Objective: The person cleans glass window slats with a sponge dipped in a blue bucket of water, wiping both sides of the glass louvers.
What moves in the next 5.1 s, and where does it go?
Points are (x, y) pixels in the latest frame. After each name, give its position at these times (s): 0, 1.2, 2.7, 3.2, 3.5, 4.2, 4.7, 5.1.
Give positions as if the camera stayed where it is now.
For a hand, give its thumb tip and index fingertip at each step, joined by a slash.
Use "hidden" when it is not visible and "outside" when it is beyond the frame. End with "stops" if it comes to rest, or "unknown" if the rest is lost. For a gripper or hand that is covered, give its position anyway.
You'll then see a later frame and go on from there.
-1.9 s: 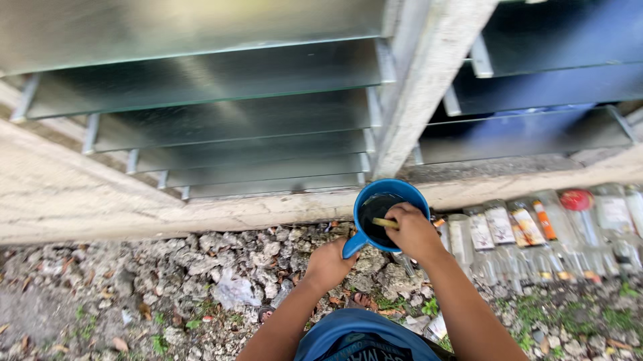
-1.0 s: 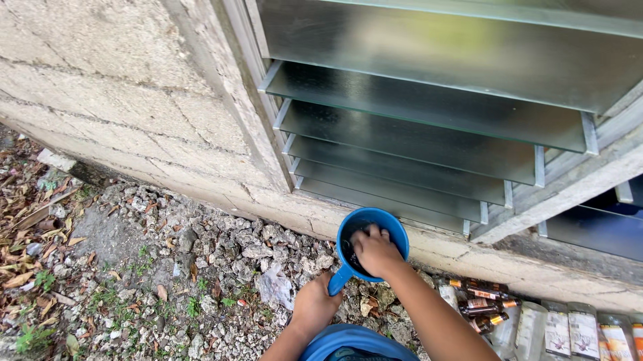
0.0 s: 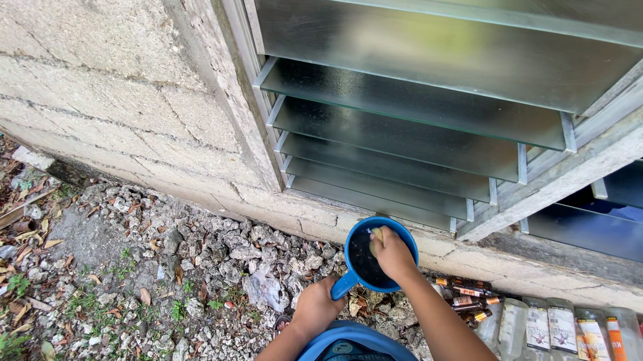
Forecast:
blue plastic water dipper: (381, 254) (388, 257) (386, 253) (389, 255) (388, 255) (427, 262) (487, 273) (491, 254)
round yellow sponge: (378, 237) (388, 246) (388, 246) hidden hidden hidden hidden hidden
left hand: (340, 298)/(340, 293) (345, 298)/(345, 292) (344, 297)/(346, 290) (347, 299)/(348, 293) (348, 298)/(349, 291) (378, 299)/(379, 292) (432, 294)/(431, 290) (443, 284)/(440, 280)
right hand: (371, 234)/(377, 233) (380, 237)/(380, 250) (394, 227)/(376, 235) (381, 227)/(382, 244) (382, 226)/(389, 250) (418, 239)/(414, 259) (476, 257)/(470, 275) (496, 257)/(489, 274)

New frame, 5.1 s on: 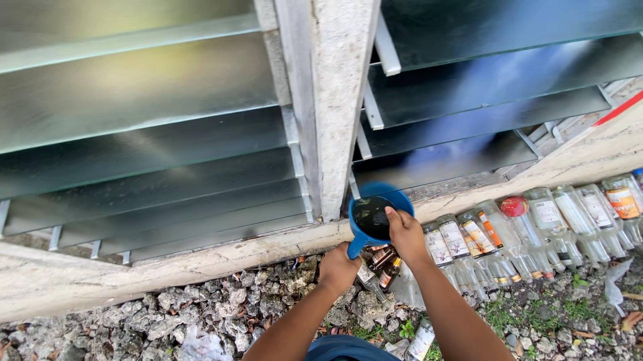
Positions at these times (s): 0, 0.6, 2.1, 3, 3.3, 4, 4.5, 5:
blue plastic water dipper: (381, 213) (380, 192) (392, 182) hidden hidden hidden hidden hidden
round yellow sponge: hidden (403, 230) (337, 199) hidden hidden hidden hidden hidden
left hand: (357, 258)/(354, 254) (364, 233)/(354, 231) (317, 215)/(315, 191) unknown
right hand: (389, 210)/(391, 226) (399, 227)/(399, 225) (336, 201)/(333, 182) unknown

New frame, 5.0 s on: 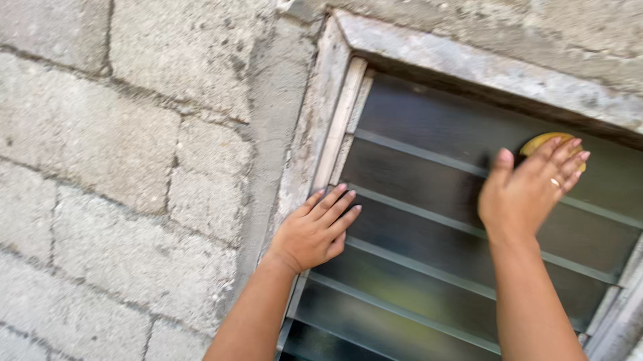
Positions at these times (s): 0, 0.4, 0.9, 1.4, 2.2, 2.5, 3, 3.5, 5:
round yellow sponge: (551, 154) (387, 97) outside (554, 234) (448, 185) (440, 189) (374, 180) (352, 171) (367, 207)
left hand: (343, 230)/(357, 206) (337, 230)/(355, 205) (334, 227)/(355, 206) (336, 226)/(356, 205) (336, 227)/(350, 199) (332, 227)/(346, 199) (326, 229)/(334, 206) (323, 234)/(331, 209) (329, 233)/(336, 216)
right hand: (501, 150)/(555, 128) (359, 124)/(382, 76) (615, 211)/outside (485, 242)/(551, 222) (382, 203)/(430, 168) (412, 217)/(427, 175) (357, 220)/(367, 171) (348, 200)/(339, 170) (347, 246)/(352, 199)

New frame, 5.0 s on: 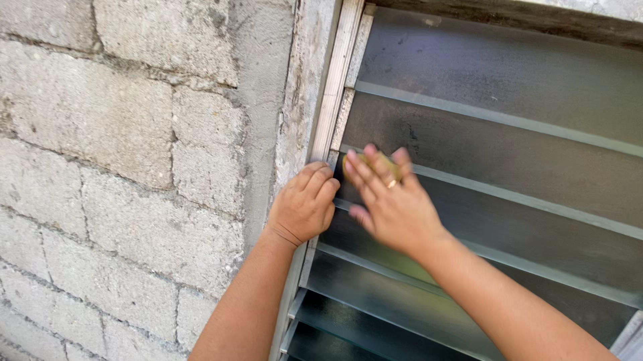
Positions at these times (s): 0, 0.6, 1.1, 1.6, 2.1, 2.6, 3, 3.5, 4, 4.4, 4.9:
round yellow sponge: (368, 168) (448, 216) (624, 287) (566, 267) (432, 288) (518, 321) (601, 345) (368, 250) (391, 305) (336, 299) (365, 292)
left hand: (330, 198)/(335, 180) (338, 200)/(343, 187) (327, 200)/(333, 194) (329, 205)/(334, 198) (337, 251)/(353, 235) (345, 246)/(360, 226) (341, 246)/(356, 224) (337, 252)/(353, 230) (329, 255)/(349, 232) (333, 261)/(353, 236) (339, 286)/(357, 263)
right hand: (348, 211)/(350, 160) (386, 237)/(441, 205) (552, 270)/(628, 273) (501, 273)/(560, 253) (381, 309)/(420, 282) (456, 321)/(508, 311) (533, 347)/(583, 330) (328, 278)/(359, 245) (361, 338)/(384, 298) (285, 331)/(318, 294) (316, 323)/(347, 286)

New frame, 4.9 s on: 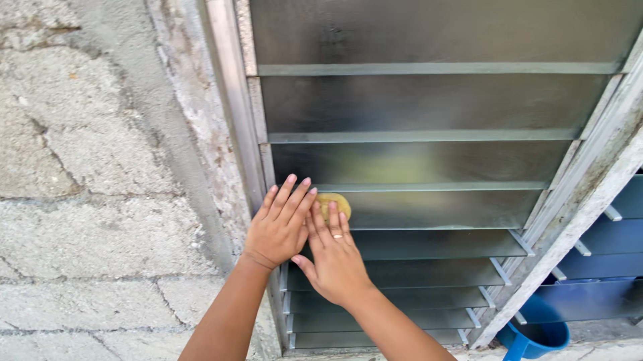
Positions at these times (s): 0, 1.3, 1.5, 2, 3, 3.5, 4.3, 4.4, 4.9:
blue plastic water dipper: (535, 326) (535, 326) (535, 326) (535, 326) (535, 326) (502, 308) outside outside outside
round yellow sponge: (331, 210) (510, 212) (414, 216) (312, 233) (487, 342) outside outside outside outside
left hand: (304, 216)/(312, 187) (376, 304)/(371, 273) (361, 316)/(353, 282) (315, 337)/(308, 301) outside/(468, 356) (471, 354)/(452, 340) outside outside outside
right hand: (296, 258)/(311, 212) (471, 243)/(490, 206) (378, 255)/(397, 215) (305, 273)/(301, 240) (499, 343)/(488, 330) outside outside outside (474, 360)/outside

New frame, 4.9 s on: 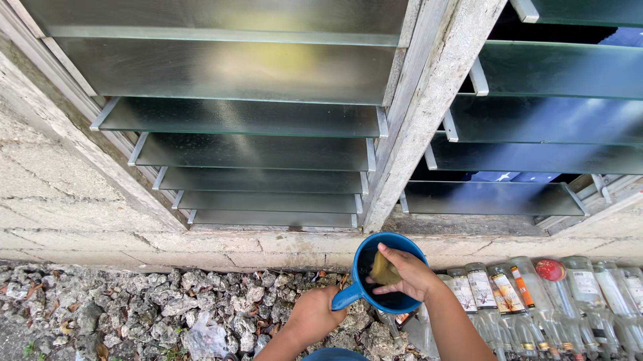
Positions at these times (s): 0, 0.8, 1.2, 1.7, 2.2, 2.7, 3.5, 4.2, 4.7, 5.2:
blue plastic water dipper: (390, 273) (396, 282) (402, 276) (411, 253) (416, 231) (424, 220) (429, 211) (433, 213) (430, 225) (430, 225)
round yellow sponge: (385, 269) (395, 269) hidden hidden hidden hidden (405, 278) (401, 287) (361, 267) (281, 248)
left hand: (344, 306)/(337, 307) (348, 314)/(342, 312) (355, 309)/(350, 308) (371, 288)/(367, 286) (380, 272)/(374, 272) (392, 258)/(383, 256) (391, 246)/(385, 235) (397, 251)/(385, 229) (361, 262)/(352, 251) (266, 239)/(276, 234)
right hand: (383, 246)/(378, 255) (388, 252)/(381, 254) (397, 252)/(391, 254) (406, 250)/(402, 252) (413, 249)/(407, 248) (419, 263)/(417, 262) (402, 285)/(404, 268) (397, 287)/(398, 281) (364, 268)/(359, 261) (305, 250)/(315, 231)

